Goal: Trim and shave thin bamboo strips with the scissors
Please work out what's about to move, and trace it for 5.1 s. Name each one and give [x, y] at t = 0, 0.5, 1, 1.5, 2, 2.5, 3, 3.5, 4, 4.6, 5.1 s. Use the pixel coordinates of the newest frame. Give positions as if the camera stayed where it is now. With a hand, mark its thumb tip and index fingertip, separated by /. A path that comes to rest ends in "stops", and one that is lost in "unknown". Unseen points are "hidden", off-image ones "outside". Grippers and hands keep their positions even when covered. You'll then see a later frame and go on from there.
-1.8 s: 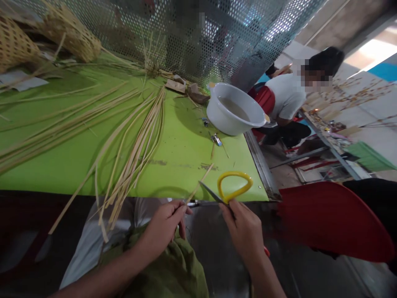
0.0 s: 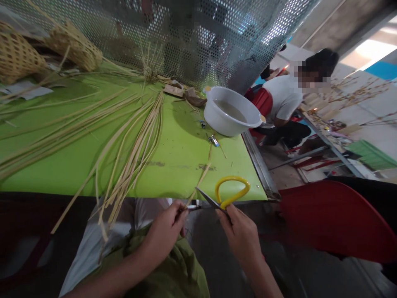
scissors with yellow and red handles: [226, 204] [230, 202] [222, 204] [226, 195] [223, 199] [222, 199] [219, 207] [217, 208] [220, 200] [220, 200] [222, 197]
single thin bamboo strip: [185, 208] [180, 210] [177, 216] [177, 213] [177, 214] [177, 214] [177, 215] [176, 215] [176, 215] [180, 207] [182, 206]
right hand: [221, 211]/[224, 220] [223, 208]/[228, 217] [219, 208]/[221, 216] [221, 205]/[223, 212] [219, 206]/[223, 214] [219, 207]/[222, 215] [219, 209]/[221, 218] [216, 213]/[218, 222] [216, 210]/[219, 218] [220, 205]/[222, 211] [222, 201]/[224, 208]

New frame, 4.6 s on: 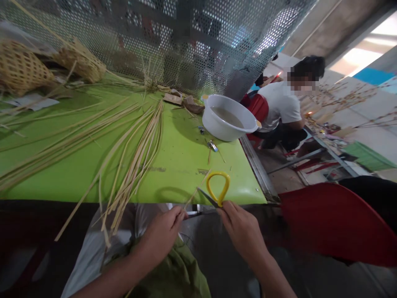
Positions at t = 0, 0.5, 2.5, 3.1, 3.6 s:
scissors with yellow and red handles: [221, 204] [222, 201] [219, 211] [212, 222] [215, 213]
right hand: [220, 209]/[223, 215] [222, 205]/[225, 212] [215, 221]/[217, 229] [212, 227]/[215, 237] [215, 220]/[217, 228]

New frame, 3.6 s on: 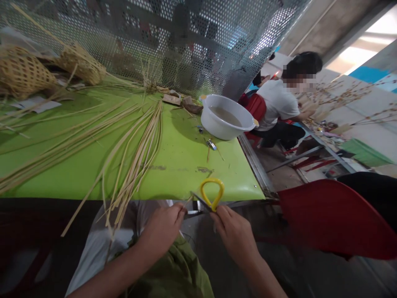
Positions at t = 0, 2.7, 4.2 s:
scissors with yellow and red handles: [215, 209] [226, 170] [226, 170]
single thin bamboo strip: [184, 208] [160, 163] [160, 134]
left hand: [184, 210]/[186, 216] [86, 195]/[95, 215] unknown
right hand: [215, 215]/[217, 223] [176, 105]/[177, 108] [160, 119]/[162, 120]

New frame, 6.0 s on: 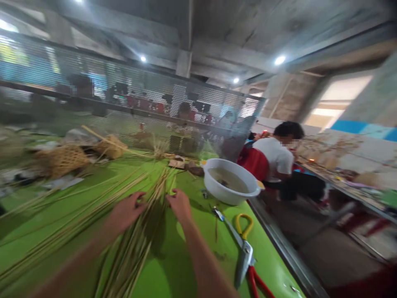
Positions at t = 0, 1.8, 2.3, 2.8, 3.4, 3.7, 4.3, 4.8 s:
bundle of thin bamboo strips: [147, 222] [142, 234] [140, 237] [140, 232] [140, 230] [142, 232] [143, 235] [130, 235]
left hand: [147, 203]/[145, 196] [157, 199]/[157, 192] unknown
right hand: [167, 196]/[169, 191] [161, 192]/[160, 192] [161, 193]/[160, 192] [159, 193]/[157, 192] [160, 191]/[158, 191] [160, 192]/[157, 191] [159, 191]/[152, 190] [157, 211]/[161, 213]

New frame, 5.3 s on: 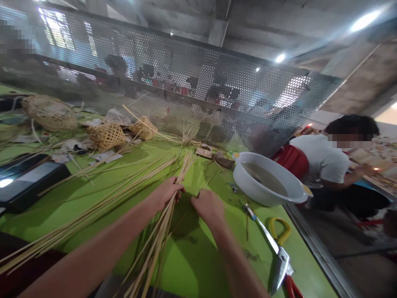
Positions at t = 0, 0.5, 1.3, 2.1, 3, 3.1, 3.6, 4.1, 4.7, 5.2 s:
bundle of thin bamboo strips: [168, 209] [171, 212] [167, 216] [188, 140] [215, 83] [212, 83] [194, 91] [194, 109] [227, 80] [214, 89]
left hand: [185, 189]/[184, 182] [188, 193]/[188, 188] [189, 191]/[187, 189] [205, 132]/[208, 139] [240, 73]/[244, 81] [235, 78]/[239, 85] [211, 81]/[216, 91] [210, 105]/[214, 115] [255, 70]/[252, 92] [237, 80]/[238, 100]
right hand: [195, 199]/[195, 202] [195, 197]/[195, 200] [191, 199]/[189, 201] [213, 173]/[201, 173] [225, 171]/[209, 172] [218, 173]/[206, 174] [193, 199]/[191, 194] [194, 191]/[192, 187] [205, 179]/[200, 176] [195, 188]/[194, 192]

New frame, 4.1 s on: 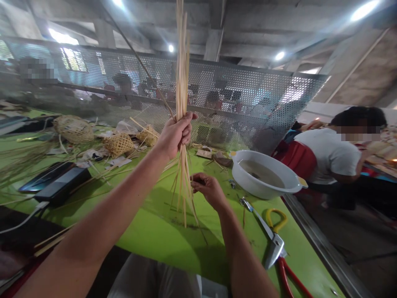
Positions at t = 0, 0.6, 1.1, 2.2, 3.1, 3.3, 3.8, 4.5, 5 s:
bundle of thin bamboo strips: [182, 118] [196, 99] [191, 104] [181, 111] [191, 126] [192, 122] [184, 197] [188, 207] [187, 208]
left hand: [193, 114]/[198, 121] [212, 92]/[214, 105] [206, 97]/[209, 110] [191, 112]/[196, 121] [201, 144]/[200, 154] [197, 144]/[198, 153] [201, 181]/[195, 190] [197, 196]/[193, 208] [195, 200]/[196, 210]
right hand: [190, 183]/[189, 181] [199, 173]/[196, 172] [191, 182]/[191, 185] [188, 183]/[192, 180] [207, 168]/[200, 169] [207, 168]/[200, 169] [199, 171]/[194, 169] [192, 176]/[189, 177] [204, 169]/[201, 175]

